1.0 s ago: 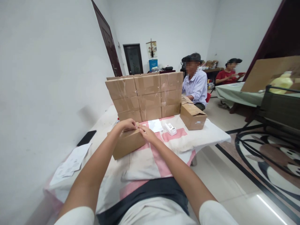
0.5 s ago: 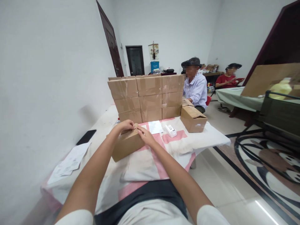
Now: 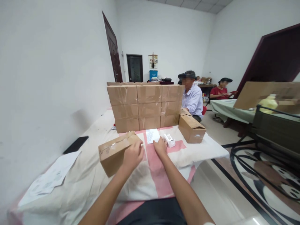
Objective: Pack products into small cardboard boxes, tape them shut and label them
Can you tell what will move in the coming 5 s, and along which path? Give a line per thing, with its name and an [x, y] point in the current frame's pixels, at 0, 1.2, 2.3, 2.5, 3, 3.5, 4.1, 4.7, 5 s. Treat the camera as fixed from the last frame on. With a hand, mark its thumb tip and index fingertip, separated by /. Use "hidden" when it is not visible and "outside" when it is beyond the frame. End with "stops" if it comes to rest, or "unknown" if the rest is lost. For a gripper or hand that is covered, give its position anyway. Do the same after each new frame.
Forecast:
white sheet of labels: [153, 136] [156, 140] [154, 143] [154, 143] [154, 143] [153, 143] [148, 132] [152, 139] [152, 138]
left hand: [142, 146]/[143, 145] [151, 151]/[148, 142] [146, 148]/[148, 144] [146, 147]/[148, 144] [144, 145]/[146, 144] [143, 144]/[145, 143] stops
right hand: [155, 141]/[159, 137] [151, 145]/[151, 141] [149, 145]/[150, 144] [149, 145]/[150, 144] [150, 145]/[150, 144] [150, 146]/[151, 142] [153, 144]/[154, 143] [152, 146]/[157, 140] [151, 147]/[158, 139]

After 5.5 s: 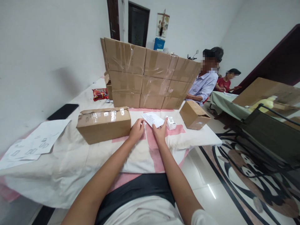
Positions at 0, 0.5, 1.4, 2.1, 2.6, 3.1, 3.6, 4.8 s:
white sheet of labels: [154, 119] [155, 126] [153, 117] [152, 118] [152, 117] [152, 115] [153, 115] [155, 115]
right hand: [154, 125]/[166, 118] [164, 129]/[161, 130] [147, 114]/[149, 111] [143, 112]/[147, 111] [146, 112]/[148, 112] [147, 114]/[149, 111] [149, 119]/[149, 117] [144, 124]/[142, 121]

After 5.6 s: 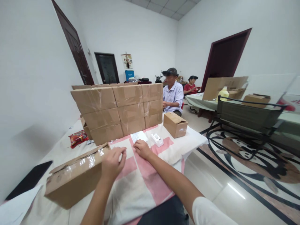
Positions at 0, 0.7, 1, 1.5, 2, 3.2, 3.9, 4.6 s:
long taped cardboard box: [79, 176] [98, 165] [98, 164] [99, 165] [99, 165] [101, 165] [103, 164] [103, 165]
small white sticker label: [133, 147] [125, 156] [123, 157] [123, 157] [123, 159] [124, 158] stops
left hand: [124, 151]/[124, 149] [111, 148]/[111, 145] [111, 149]/[111, 145] [113, 148]/[113, 145] [114, 148]/[112, 145] [115, 150]/[114, 146] [118, 150]/[116, 146] [119, 150]/[117, 146]
right hand: [134, 146]/[133, 148] [124, 155]/[126, 158] [123, 159]/[124, 159] [123, 161]/[123, 161] [123, 161]/[123, 162] [122, 161]/[126, 162] [123, 164]/[129, 158] [125, 164]/[128, 161]

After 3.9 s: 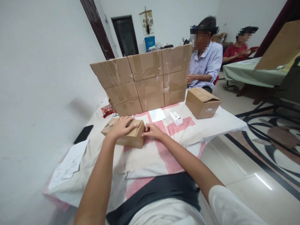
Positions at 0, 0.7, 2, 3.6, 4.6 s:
long taped cardboard box: [125, 134] [125, 134] [124, 134] [138, 133] [224, 127]
left hand: [136, 124]/[135, 120] [136, 124]/[135, 120] [136, 124]/[135, 120] [126, 125]/[123, 121] [144, 134]/[142, 131]
right hand: [141, 136]/[147, 133] [143, 136]/[145, 134] [143, 137]/[141, 122] [148, 149]/[163, 123] [222, 143]/[268, 139]

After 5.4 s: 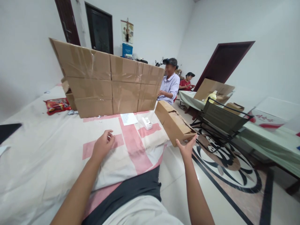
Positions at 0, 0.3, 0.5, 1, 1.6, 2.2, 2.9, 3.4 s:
long taped cardboard box: [179, 128] [177, 126] [175, 122] [172, 118] [167, 111] [164, 109] [163, 107] [163, 107]
labelled cardboard box: [163, 110] [163, 109] [162, 107] [161, 104] [161, 99] hidden hidden hidden
left hand: [114, 136]/[113, 133] [114, 137]/[114, 133] [114, 137]/[114, 133] [115, 137]/[114, 134] [116, 138]/[115, 135] [117, 138]/[116, 136] [117, 139]/[117, 137] [109, 138]/[110, 137]
right hand: [176, 140]/[196, 135] [174, 137]/[193, 132] [172, 133]/[190, 129] [169, 126]/[185, 123] [166, 120]/[180, 116] [163, 117]/[174, 113] [162, 118]/[170, 113] [164, 118]/[169, 114]

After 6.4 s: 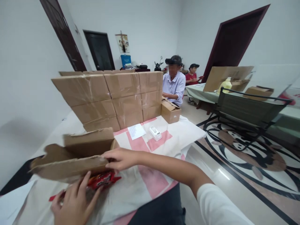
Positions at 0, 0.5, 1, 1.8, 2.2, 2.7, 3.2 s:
cardboard box with torn flaps: [75, 156] [111, 160] [110, 161] [117, 157] [115, 157] [115, 158] [117, 157]
red snack packet: [97, 182] [100, 202] [50, 144] hidden hidden hidden hidden
left hand: [94, 190]/[86, 171] [90, 213]/[101, 192] [58, 156]/[64, 141] [103, 155]/[102, 141] [96, 160]/[96, 147] [96, 156]/[97, 140] [112, 157]/[109, 150]
right hand: [106, 167]/[97, 164] [132, 165]/[131, 157] [131, 162]/[129, 151] [133, 156]/[141, 136] [128, 152]/[127, 141] [131, 144]/[128, 135] [132, 143]/[127, 140]

